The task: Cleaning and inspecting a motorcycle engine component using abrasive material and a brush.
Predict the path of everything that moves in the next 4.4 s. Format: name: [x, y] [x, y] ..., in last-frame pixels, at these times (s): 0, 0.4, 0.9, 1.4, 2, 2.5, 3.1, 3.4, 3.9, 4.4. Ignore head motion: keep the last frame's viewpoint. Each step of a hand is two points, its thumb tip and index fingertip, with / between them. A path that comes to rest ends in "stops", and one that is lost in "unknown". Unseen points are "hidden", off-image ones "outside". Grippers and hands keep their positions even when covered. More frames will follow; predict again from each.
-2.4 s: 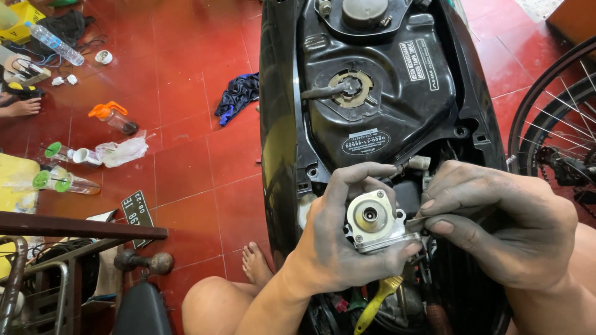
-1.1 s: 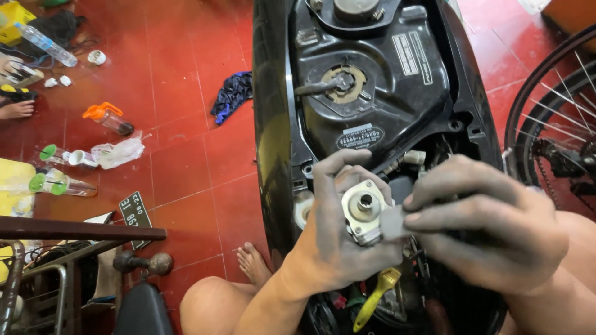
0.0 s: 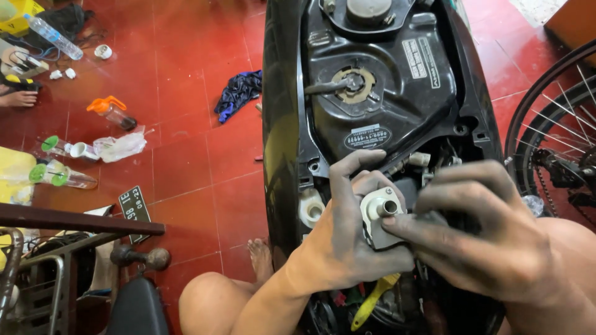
silver metal valve with spout: [382, 217] [388, 222] [395, 229] [397, 230] [399, 231] [379, 221] [386, 233] [377, 223] [376, 225] [370, 217]
piece of gray sandpaper: [424, 223] [426, 213] [429, 213] [430, 213] [444, 168] [385, 195] [403, 199] [420, 212] [410, 199] [401, 193]
left hand: [409, 256]/[374, 153] [415, 250]/[379, 162] [420, 256]/[392, 168] [418, 256]/[394, 168] [417, 259]/[390, 164] [414, 249]/[361, 160] [423, 258]/[366, 169] [418, 252]/[347, 163] [419, 258]/[343, 165] [408, 235]/[333, 164]
right hand: [403, 240]/[391, 227] [408, 242]/[421, 187] [420, 234]/[415, 206] [425, 232]/[417, 205] [448, 180]/[473, 146] [406, 238]/[391, 204] [410, 248]/[382, 215] [410, 253]/[395, 221] [409, 252]/[387, 214] [405, 242]/[387, 215]

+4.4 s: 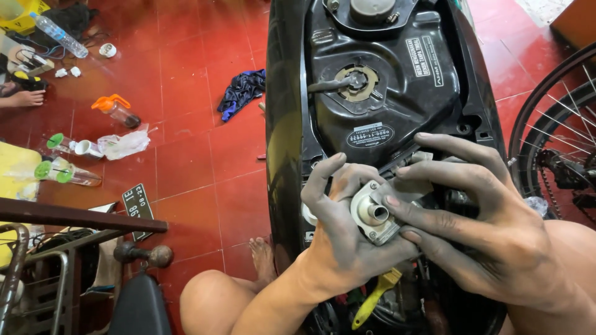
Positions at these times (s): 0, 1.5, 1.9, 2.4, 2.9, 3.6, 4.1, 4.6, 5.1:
silver metal valve with spout: [374, 214] [368, 216] [363, 208] [386, 217] [389, 217] [400, 220] [398, 218] [396, 230] [387, 211]
piece of gray sandpaper: [406, 191] [398, 184] [391, 178] [407, 188] [407, 190] [411, 204] [431, 207] [423, 208] [449, 196]
left hand: [412, 233]/[339, 160] [397, 229]/[338, 176] [395, 222]/[331, 169] [418, 238]/[363, 174] [418, 240]/[366, 163] [430, 247]/[389, 167] [438, 251]/[392, 181] [429, 249]/[389, 195] [420, 249]/[377, 173]
right hand: [409, 239]/[391, 212] [392, 250]/[389, 221] [387, 239]/[384, 213] [400, 236]/[410, 227] [405, 233]/[401, 210] [402, 238]/[397, 204] [427, 219]/[436, 204] [429, 237]/[433, 203] [443, 198]/[454, 186]

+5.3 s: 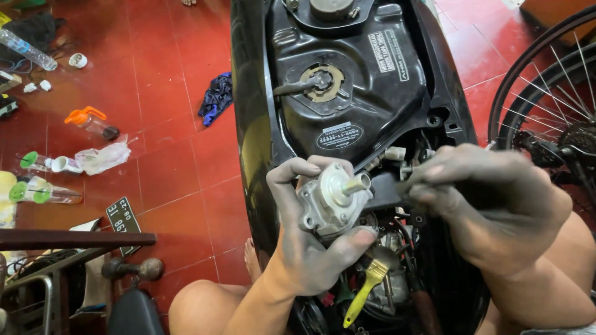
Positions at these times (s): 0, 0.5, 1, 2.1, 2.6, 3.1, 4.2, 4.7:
silver metal valve with spout: [335, 197] [332, 202] [344, 219] [343, 216] [343, 218] [338, 211] [334, 196] [353, 202]
piece of gray sandpaper: [410, 184] [447, 197] [439, 212] [341, 173] [356, 185] [357, 190] [352, 180] [344, 162]
left hand: [368, 234]/[318, 170] [380, 242]/[315, 140] [388, 236]/[348, 187] [387, 233]/[324, 195] [368, 219]/[312, 192] [369, 206]/[304, 181] [370, 213]/[309, 164] [374, 215]/[328, 164]
right hand: [423, 196]/[442, 174] [439, 204]/[458, 186] [446, 203]/[472, 194] [351, 259]/[343, 193] [368, 242]/[365, 223] [372, 241]/[375, 230] [372, 237]/[370, 170] [371, 235]/[352, 168]

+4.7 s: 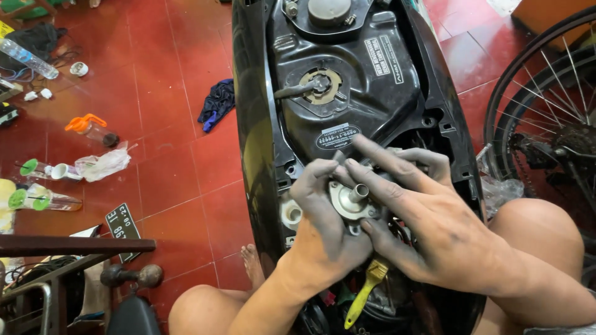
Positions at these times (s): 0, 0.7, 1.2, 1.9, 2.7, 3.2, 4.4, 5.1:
silver metal valve with spout: [352, 199] [340, 199] [339, 196] [338, 202] [347, 216] [343, 216] [322, 211] [332, 212]
piece of gray sandpaper: [343, 160] [351, 174] [346, 165] [342, 170] [427, 185] [404, 193] [373, 224] [371, 211]
left hand: [373, 211]/[327, 162] [359, 217]/[331, 173] [365, 210]/[318, 171] [372, 208]/[317, 170] [377, 229]/[320, 175] [383, 228]/[354, 180] [373, 233]/[331, 174] [383, 236]/[329, 156]
right hand: [370, 231]/[350, 165] [359, 227]/[366, 191] [362, 215]/[357, 175] [358, 222]/[356, 186] [470, 172]/[512, 150] [420, 191]/[447, 178] [360, 212]/[348, 197] [368, 205]/[356, 179]

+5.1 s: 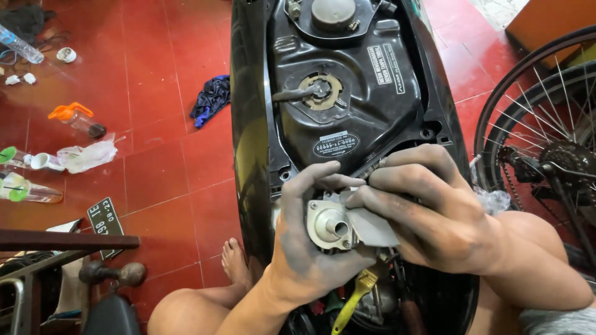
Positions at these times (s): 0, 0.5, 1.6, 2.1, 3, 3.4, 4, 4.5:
silver metal valve with spout: [331, 224] [323, 210] [328, 207] [330, 208] [328, 211] [329, 214] [330, 214] [328, 209]
piece of gray sandpaper: [371, 224] [375, 248] [398, 223] [408, 203] [380, 210] [391, 230] [390, 233] [368, 199]
left hand: [381, 250]/[331, 166] [370, 230]/[327, 162] [368, 227]/[340, 169] [364, 229]/[343, 165] [360, 228]/[337, 163] [368, 239]/[343, 170] [362, 239]/[341, 166] [359, 230]/[334, 162]
right hand: [368, 217]/[357, 191] [366, 241]/[354, 220] [368, 217]/[365, 197] [379, 206]/[377, 184] [364, 211]/[358, 187] [364, 215]/[362, 205] [367, 220]/[359, 205] [370, 198]/[370, 194]

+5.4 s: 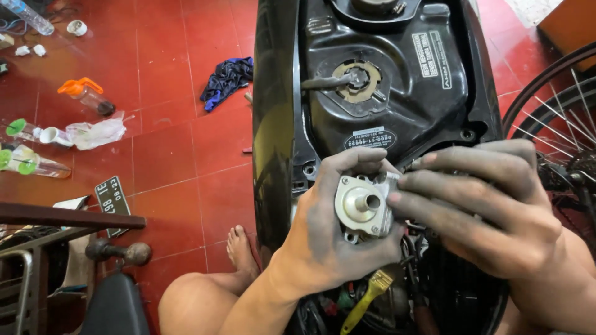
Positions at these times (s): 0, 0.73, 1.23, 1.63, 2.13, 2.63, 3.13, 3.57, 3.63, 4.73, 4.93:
silver metal valve with spout: [363, 207] [361, 206] [364, 203] [377, 211] [371, 210] [358, 212] [357, 216] [360, 215] stops
piece of gray sandpaper: [394, 184] [394, 219] [395, 188] [396, 189] [397, 190] [411, 178] [427, 164] [432, 165] [432, 164] [422, 183] [421, 184]
left hand: [401, 234]/[373, 151] [395, 245]/[369, 147] [398, 237]/[368, 147] [410, 250]/[381, 147] [400, 242]/[380, 149] [394, 242]/[365, 145] [394, 242]/[369, 152] [394, 240]/[374, 156] [395, 239]/[374, 156] stops
right hand: [403, 212]/[388, 199] [418, 273]/[386, 225] [410, 220]/[389, 211] [448, 222]/[477, 192] [414, 204]/[400, 207] [420, 245]/[398, 206] [437, 165]/[440, 159] [449, 166]/[459, 156] [447, 168]/[458, 157] [435, 195]/[446, 180] [435, 199]/[446, 183]

